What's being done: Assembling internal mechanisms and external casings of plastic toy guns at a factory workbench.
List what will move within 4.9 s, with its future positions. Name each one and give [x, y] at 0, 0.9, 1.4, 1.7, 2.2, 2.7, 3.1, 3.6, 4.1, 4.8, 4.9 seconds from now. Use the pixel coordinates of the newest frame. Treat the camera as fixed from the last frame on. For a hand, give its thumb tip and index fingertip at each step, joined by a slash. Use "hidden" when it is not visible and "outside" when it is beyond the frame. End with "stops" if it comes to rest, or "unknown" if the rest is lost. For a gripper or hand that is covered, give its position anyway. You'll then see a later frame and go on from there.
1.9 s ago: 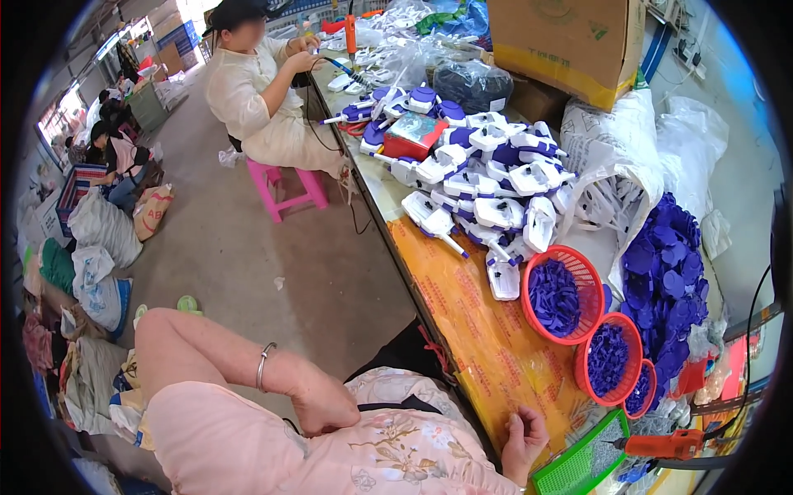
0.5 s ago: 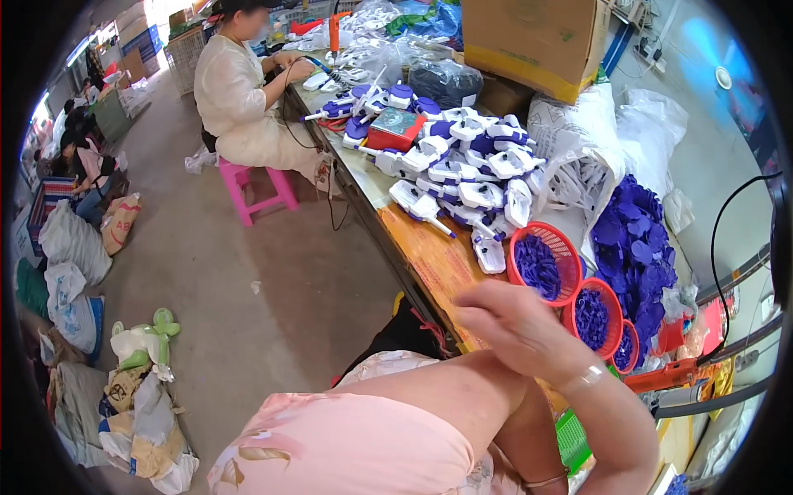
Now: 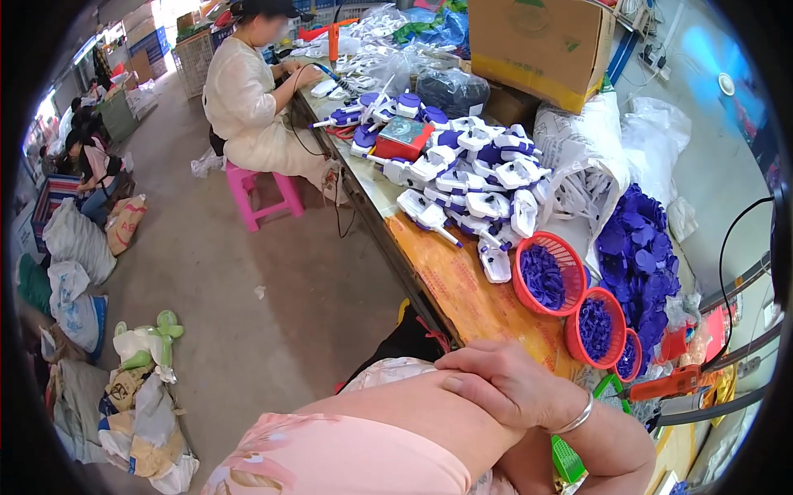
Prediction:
white and purple toy walkie-talkie: [408, 104] [408, 104] [408, 104] [408, 104] [408, 104] [408, 104] [408, 104] [408, 104] [406, 108] [503, 239] [502, 355]
left hand: outside outside outside outside outside outside outside/[531, 486] [425, 219]/[418, 217] [417, 108]/[407, 95] [464, 252]/[488, 227] [474, 360]/[503, 346]
right hand: [454, 385]/[441, 370] [467, 383]/[454, 370] [468, 378]/[457, 366] [467, 368]/[456, 357] [464, 368]/[455, 359] [465, 365]/[452, 357] [553, 313]/[534, 302] [533, 417]/[529, 414] [524, 424]/[525, 423] stops

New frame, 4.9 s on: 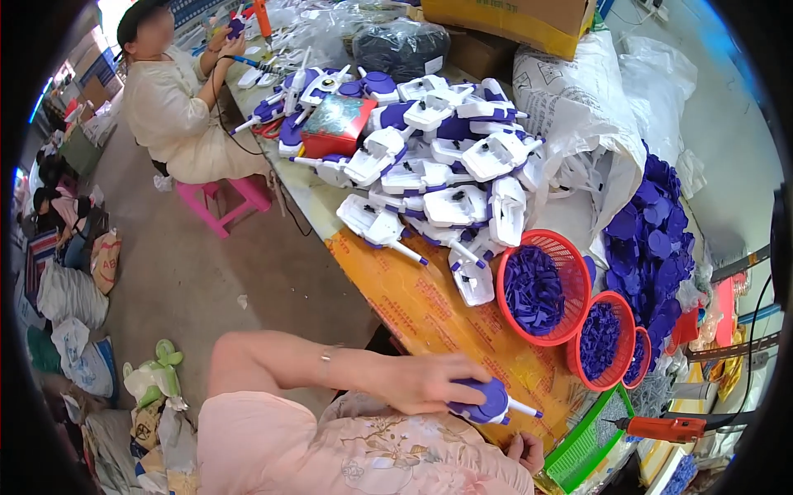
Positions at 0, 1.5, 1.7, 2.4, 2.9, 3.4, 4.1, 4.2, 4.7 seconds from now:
white and purple toy walkie-talkie: [483, 401] [485, 394] [485, 394] [485, 394] [485, 394] [512, 365] [471, 384] [472, 380] [486, 384]
white and purple toy walkie-talkie: [379, 87] [377, 65] [415, 118] [485, 410] [491, 383] [490, 362] stops
left hand: [452, 406]/[484, 394] [386, 59]/[378, 44] [419, 152]/[438, 110] [502, 406]/[520, 406] [472, 378]/[490, 367] [508, 385]/[545, 376] [500, 408]/[516, 388] [503, 404]/[519, 386] [508, 371]/[530, 385]
right hand: [521, 437]/[520, 438] [522, 435]/[526, 429] [523, 436]/[524, 434] [528, 441]/[528, 439] [518, 435]/[519, 433] [525, 458]/[529, 455] [524, 426]/[528, 422] [530, 425]/[534, 422] [521, 433]/[528, 426]

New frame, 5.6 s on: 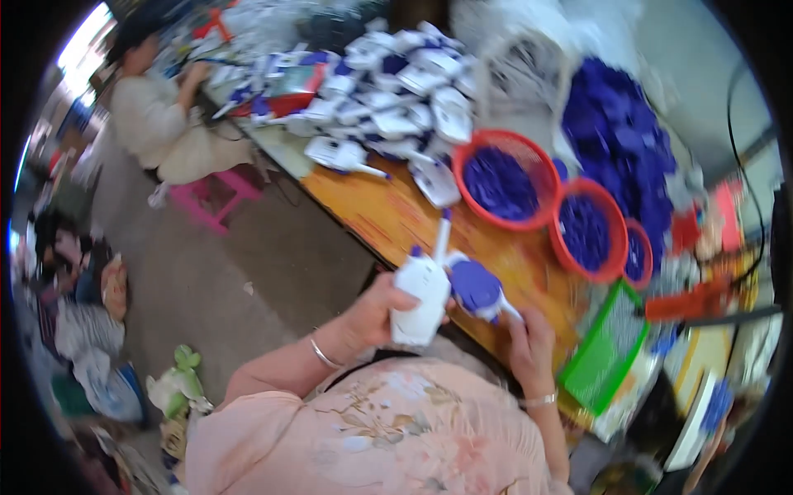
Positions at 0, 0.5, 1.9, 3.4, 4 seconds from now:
white and purple toy walkie-talkie: [420, 299] [358, 323] [303, 39] hidden hidden
white and purple toy walkie-talkie: [475, 286] [454, 275] [299, 55] hidden hidden
left hand: [411, 303]/[444, 277] [422, 299]/[463, 264] [302, 29]/[265, 40] [547, 147]/[546, 143] [491, 103]/[490, 91]
right hand: [514, 316]/[511, 315] [495, 332]/[495, 327] [524, 348]/[531, 344] [535, 379]/[540, 379] [527, 374]/[535, 372]

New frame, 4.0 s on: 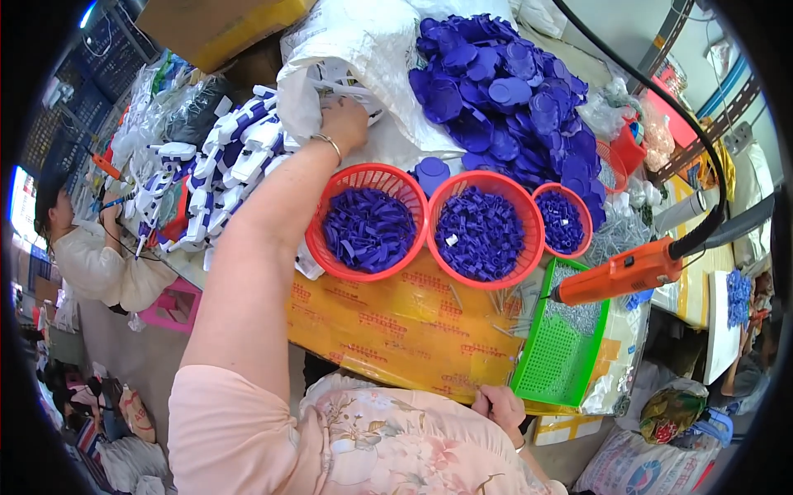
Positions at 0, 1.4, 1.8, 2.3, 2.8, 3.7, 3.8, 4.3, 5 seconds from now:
white front shell with speaker: hidden [288, 102] [351, 75] [365, 64] [399, 343] [342, 321] [341, 322] [365, 327] [403, 352]
white back shell with battery compartment: hidden [344, 162] [370, 151] [409, 192] [438, 374] [416, 374] [416, 373] [458, 375] [458, 355]
small wired circuit board: hidden [339, 165] [385, 111] [441, 133] [443, 357] [393, 345] [393, 345] [414, 354] [440, 367]
left hand: [355, 128]/[351, 116] [276, 98]/[296, 106] [340, 71]/[356, 83] [346, 58]/[397, 66] [404, 342]/[430, 355] [331, 316]/[340, 320] [328, 315]/[338, 319] [347, 320]/[348, 320] [433, 368]/[452, 326]
right hand: [482, 390]/[485, 388] [480, 383]/[482, 383] [480, 378]/[482, 378] [482, 381]/[482, 382] [471, 384]/[485, 363] [463, 374]/[468, 360] [466, 377]/[470, 365] [510, 387]/[508, 372] [515, 357]/[506, 356]

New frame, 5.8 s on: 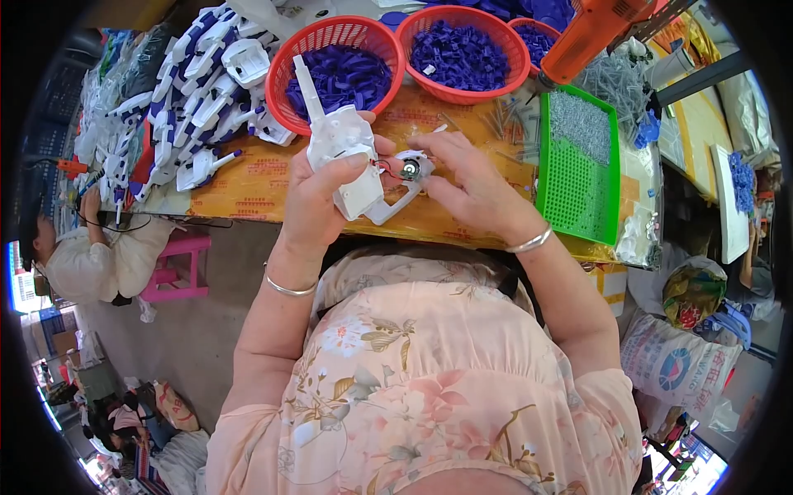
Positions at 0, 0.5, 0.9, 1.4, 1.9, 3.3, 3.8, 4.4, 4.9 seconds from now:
white front shell with speaker: [398, 188] [398, 188] [421, 207] [417, 195] [427, 204] [477, 211] stops
white back shell with battery compartment: [346, 161] [329, 161] [398, 168] [372, 170] [352, 155] [411, 203] [409, 213] [412, 211] [415, 204]
small wired circuit board: [411, 168] [430, 175] [417, 179] [402, 185] [394, 157] [418, 175] [411, 182] [417, 181] [418, 175]
orange electric screwdriver: [592, 32] [592, 32] [592, 32] [592, 32] [592, 32] [592, 32] [592, 32] [592, 32] [620, 42]
left hand: [358, 155]/[369, 117] [348, 159]/[351, 125] [428, 198]/[427, 151] [396, 197]/[396, 154] [386, 168]/[370, 123] [401, 191]/[420, 159] [396, 195]/[419, 172] [400, 196]/[423, 171] [403, 190]/[426, 168]
right hand: [429, 176]/[419, 142] [445, 187]/[430, 167] [441, 191]/[426, 162] [446, 183]/[424, 157] [441, 187]/[451, 172] [443, 174]/[445, 168] [437, 187]/[439, 180] [533, 118]/[543, 102] [653, 33]/[661, 12]

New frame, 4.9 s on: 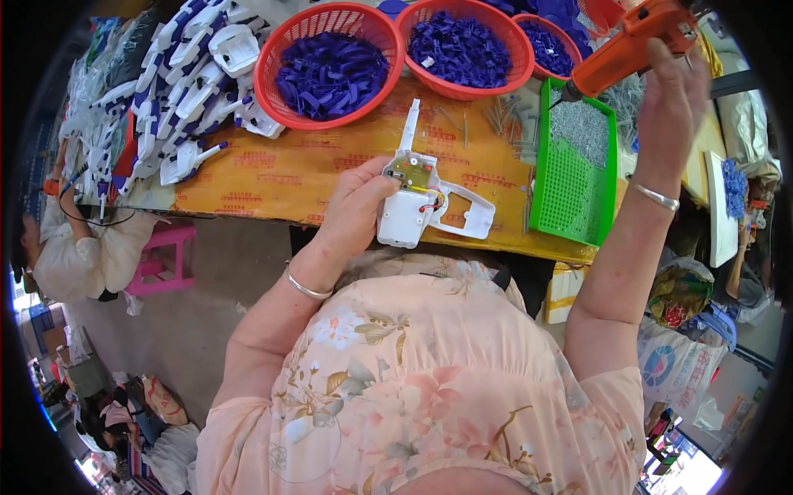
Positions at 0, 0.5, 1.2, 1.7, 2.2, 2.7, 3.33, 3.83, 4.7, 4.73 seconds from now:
white back shell with battery compartment: [406, 200] [410, 196] [422, 198] [419, 203] [421, 202] [421, 201] [434, 204] stops
small wired circuit board: [410, 171] [413, 167] [425, 170] [421, 174] [424, 173] [425, 173] [438, 176] stops
orange electric screwdriver: [629, 49] [650, 96] [673, 170] [676, 208] [662, 219] [660, 222] [648, 193] [592, 155] [585, 158] [581, 158]
left hand: [395, 187]/[419, 165] [399, 181]/[424, 161] [412, 184]/[434, 163] [407, 188]/[428, 166] [410, 186]/[432, 166] [408, 186]/[429, 165] [423, 187]/[447, 166] [425, 191]/[451, 170] [426, 186]/[452, 163] [426, 186]/[452, 163]
right hand: [664, 44]/[673, 23] [643, 118]/[621, 56] [628, 151]/[640, 154] [627, 190]/[640, 189] [619, 203]/[627, 199] [608, 206]/[627, 202] [582, 261]/[602, 151] [476, 192]/[528, 134] [465, 173]/[512, 137] [463, 172]/[510, 137]

